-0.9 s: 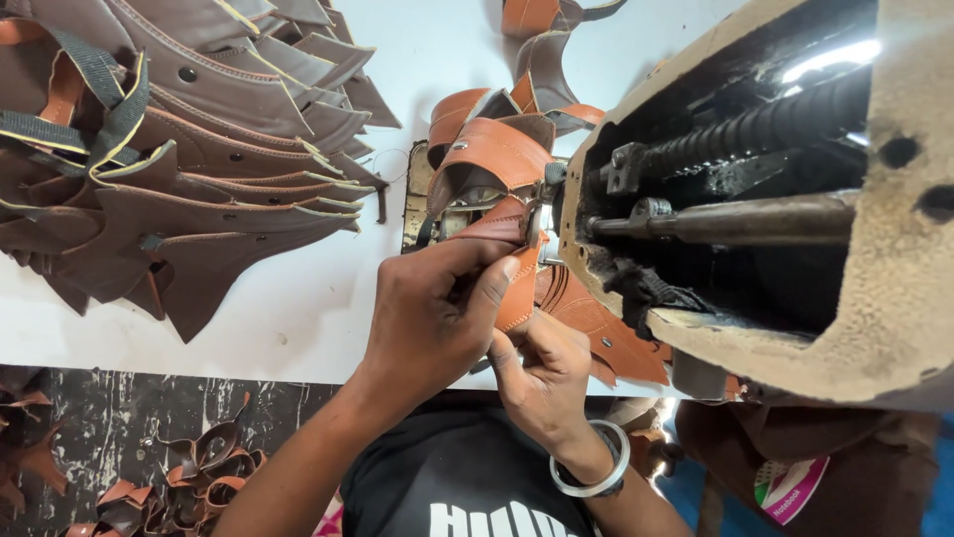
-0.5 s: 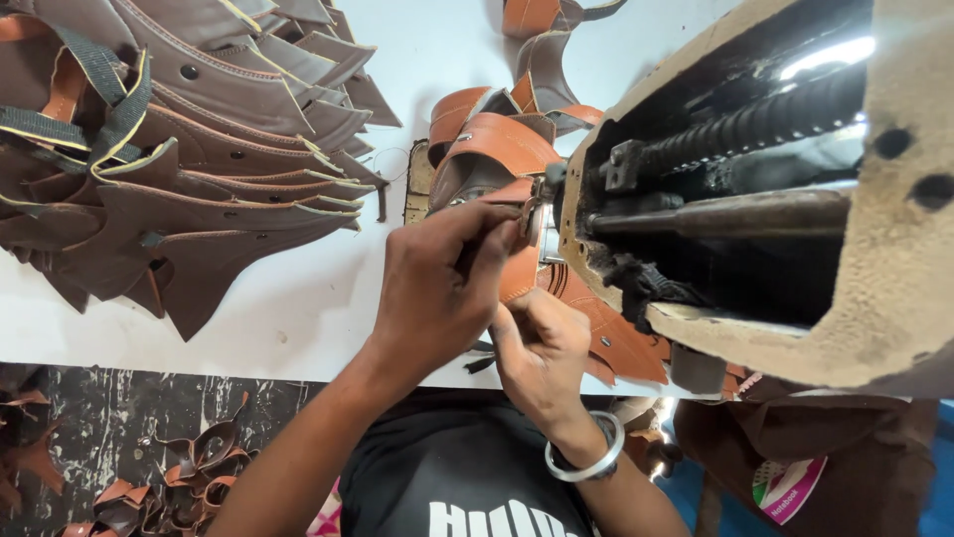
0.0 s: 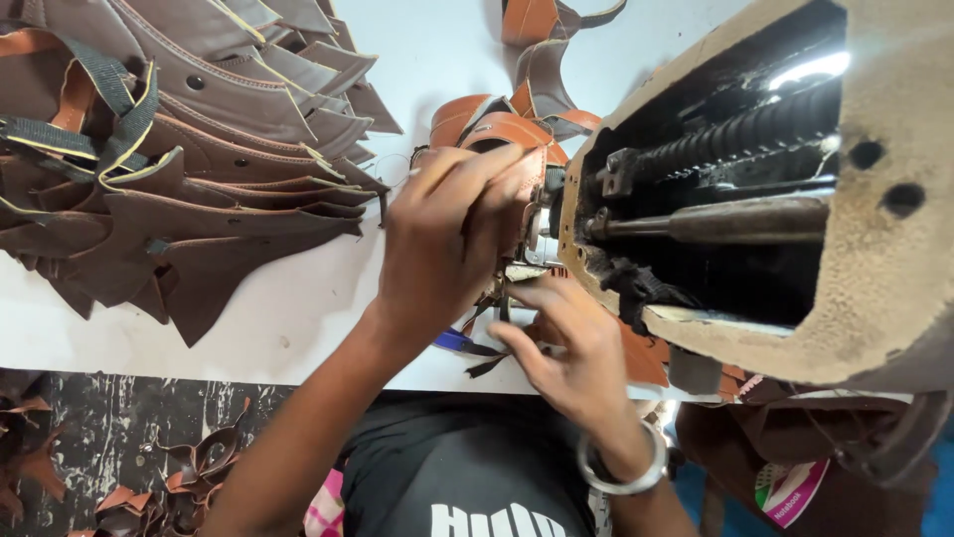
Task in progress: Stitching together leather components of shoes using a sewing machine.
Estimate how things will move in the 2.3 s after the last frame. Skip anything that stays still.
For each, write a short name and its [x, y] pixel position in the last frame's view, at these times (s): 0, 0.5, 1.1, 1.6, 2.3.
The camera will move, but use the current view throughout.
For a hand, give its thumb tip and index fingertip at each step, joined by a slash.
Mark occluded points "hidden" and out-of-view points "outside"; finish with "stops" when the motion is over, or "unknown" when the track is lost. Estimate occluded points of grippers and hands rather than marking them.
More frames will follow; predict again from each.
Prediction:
orange leather shoe upper with embossed panel and metal badge: hidden [560, 377] [425, 204] [429, 159] [383, 137]
left hand: [510, 187]/[512, 161] [504, 328]/[518, 310] [490, 294]/[480, 287] [500, 240]/[487, 242] [489, 181]/[488, 198]
right hand: [499, 323]/[508, 288] [568, 378]/[568, 355] [519, 350]/[542, 297] [525, 309]/[539, 278] [498, 318]/[498, 306]

